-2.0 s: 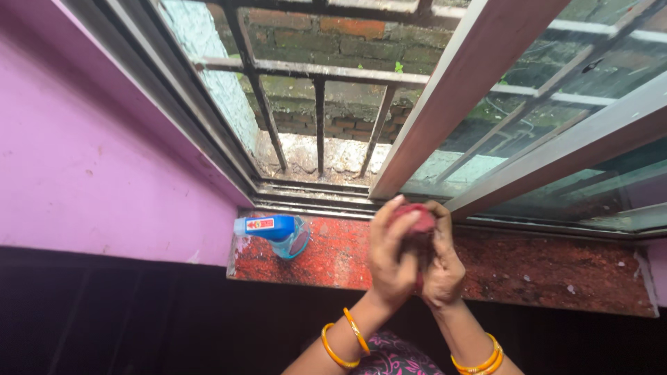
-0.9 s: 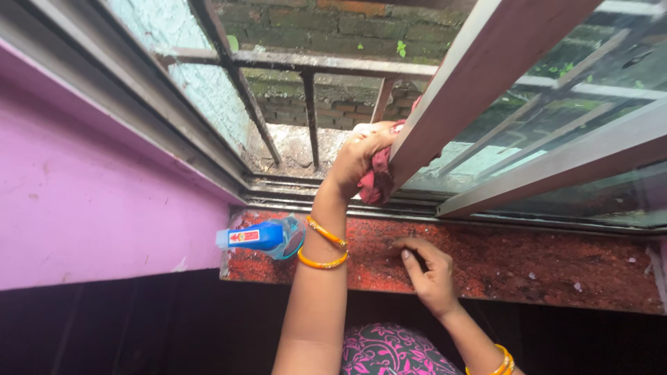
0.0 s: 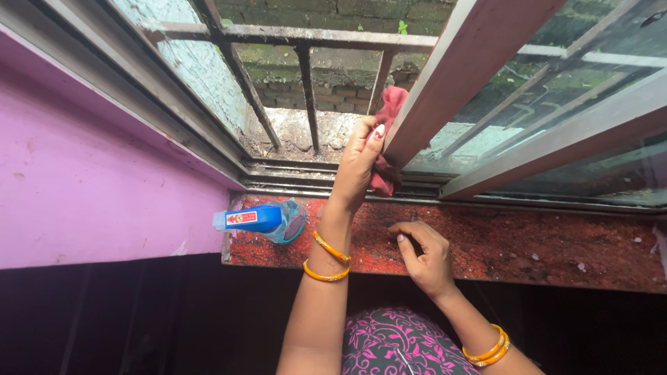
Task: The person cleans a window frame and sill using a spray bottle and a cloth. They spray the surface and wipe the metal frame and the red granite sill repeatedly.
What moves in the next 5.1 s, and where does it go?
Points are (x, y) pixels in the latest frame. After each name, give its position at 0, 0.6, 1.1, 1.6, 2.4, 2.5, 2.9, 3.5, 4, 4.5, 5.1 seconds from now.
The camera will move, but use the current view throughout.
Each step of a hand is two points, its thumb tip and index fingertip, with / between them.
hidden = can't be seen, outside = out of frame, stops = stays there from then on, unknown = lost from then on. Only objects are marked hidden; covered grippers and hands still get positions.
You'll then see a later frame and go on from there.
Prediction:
dark red cloth: (389, 130) (385, 111) (464, 120) (469, 129) (462, 125) (486, 109) (500, 94) (443, 142) (510, 90) (540, 74) (440, 135)
left hand: (377, 132)/(387, 125) (371, 142)/(371, 126) (383, 95)/(428, 101) (377, 84)/(402, 141) (342, 76)/(406, 128) (344, 55)/(416, 115) (365, 40)/(422, 110) (352, 111)/(391, 151) (336, 37)/(431, 95) (359, 25)/(449, 83) (359, 120)/(386, 140)

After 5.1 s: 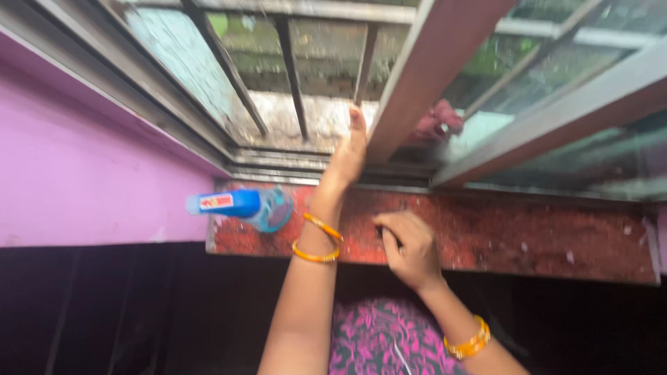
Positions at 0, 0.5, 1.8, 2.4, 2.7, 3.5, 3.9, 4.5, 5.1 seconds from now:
dark red cloth: (436, 127) (443, 124) (353, 132) (431, 237) (418, 179) (382, 203) (395, 191) (390, 161) (394, 174)
left hand: (352, 109)/(381, 132) (344, 68)/(376, 129) (320, 142)/(327, 131) (395, 241)/(415, 240) (356, 193)/(359, 167) (360, 178)/(339, 146) (360, 171)/(361, 156) (357, 165)/(365, 151) (359, 163)/(364, 154)
right hand: (386, 226)/(379, 219) (385, 227)/(378, 221) (388, 235)/(382, 229) (404, 234)/(432, 212) (406, 181)/(437, 160) (386, 213)/(385, 193) (369, 221)/(366, 199) (385, 170)/(377, 164) (387, 183)/(376, 166)

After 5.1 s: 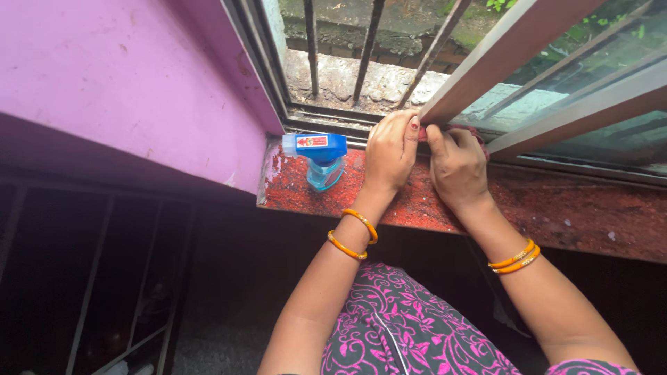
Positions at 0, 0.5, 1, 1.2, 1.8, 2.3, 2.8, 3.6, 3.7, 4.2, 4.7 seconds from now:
dark red cloth: (446, 133) (430, 134) (425, 145) (419, 149) (444, 137) (448, 153) (452, 168) (454, 170) (453, 167) (446, 166) (450, 178)
blue spray bottle: (325, 156) (325, 156) (325, 156) (325, 156) (325, 156) (325, 156) (325, 156) (360, 147) (392, 171) (398, 194) (402, 196)
left hand: (413, 121)/(416, 112) (408, 117)/(411, 114) (403, 123)/(405, 110) (402, 123)/(407, 119) (405, 118)/(413, 112) (397, 123)/(409, 119) (403, 128)/(398, 112) (385, 152)/(342, 116) (417, 168)/(394, 139) (444, 178)/(425, 187) (452, 168)/(436, 173)
right hand: (437, 143)/(429, 125) (442, 144)/(445, 127) (424, 151)/(434, 136) (418, 166)/(425, 141) (440, 143)/(450, 128) (401, 140)/(406, 129) (452, 173)/(462, 162) (454, 177)/(458, 164) (453, 176)/(458, 164) (442, 176)/(451, 162) (445, 177)/(453, 162)

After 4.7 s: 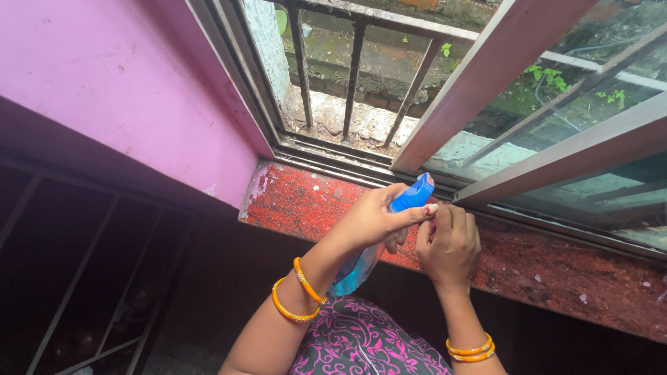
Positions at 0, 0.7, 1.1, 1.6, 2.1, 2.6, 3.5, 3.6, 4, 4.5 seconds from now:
dark red cloth: (434, 221) (439, 207) (436, 190) (442, 174) (425, 169) (436, 177) (436, 193) (445, 194) (436, 186) (426, 196)
blue spray bottle: (384, 232) (315, 185) (288, 192) stops
left hand: (431, 210)/(418, 214) (356, 190)/(314, 150) (314, 194)/(273, 167) (417, 234)/(404, 186) (393, 172)/(392, 136) (406, 173)/(405, 146) (400, 165)/(404, 152) (401, 166)/(404, 154) (399, 165)/(404, 154) (388, 166)/(396, 155)
right hand: (429, 219)/(437, 205) (434, 218)/(437, 204) (423, 198)/(419, 190) (427, 187)/(420, 178) (398, 176)/(397, 169) (427, 192)/(419, 181) (392, 179)/(394, 170) (402, 188)/(401, 176) (436, 199)/(434, 184) (387, 187)/(386, 172)

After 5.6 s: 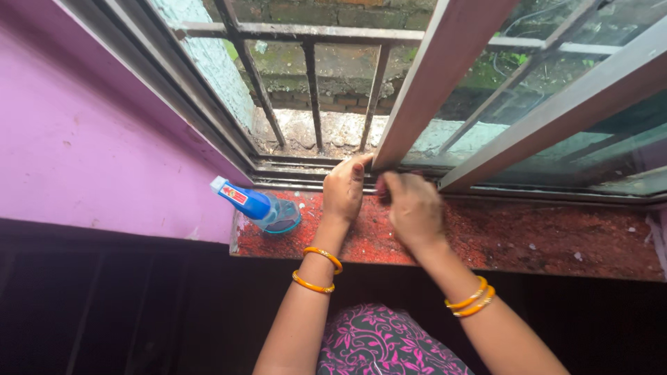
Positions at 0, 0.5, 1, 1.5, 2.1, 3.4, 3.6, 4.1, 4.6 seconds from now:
dark red cloth: (386, 187) (423, 192) (416, 196) (411, 219) (387, 257) (409, 175) (416, 185) (405, 180) (400, 188)
right hand: (396, 193)/(387, 177) (384, 186)/(385, 176) (416, 207)/(412, 191) (413, 229)/(415, 202) (403, 265)/(388, 244) (390, 189)/(384, 171) (423, 194)/(421, 175) (415, 179)/(411, 148) (359, 173)/(363, 158)

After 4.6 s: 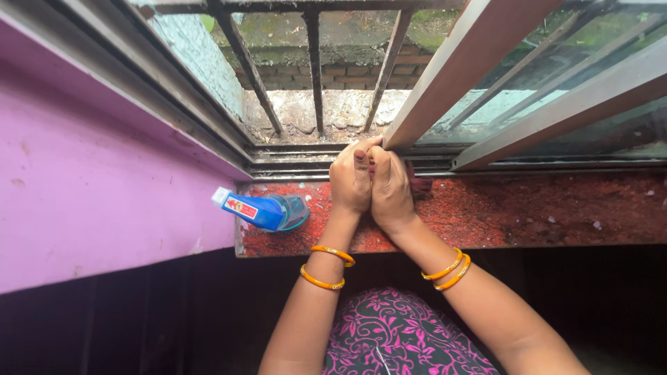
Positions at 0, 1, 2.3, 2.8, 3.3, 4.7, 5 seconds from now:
dark red cloth: (414, 180) (407, 168) (383, 201) (359, 183) (300, 180) (364, 170) (312, 168)
blue spray bottle: (270, 213) (270, 213) (270, 213) (270, 213) (208, 286) (201, 306) (199, 306)
left hand: (364, 149)/(380, 139) (362, 149)/(378, 138) (360, 149)/(374, 134) (301, 234)/(224, 250) (248, 266)/(201, 258) (230, 280)/(171, 274) (224, 283)/(165, 276)
right hand: (368, 166)/(372, 150) (423, 168)/(414, 149) (387, 203)/(384, 186) (364, 191)/(358, 178) (322, 188)/(313, 168) (364, 184)/(366, 170) (307, 180)/(299, 165)

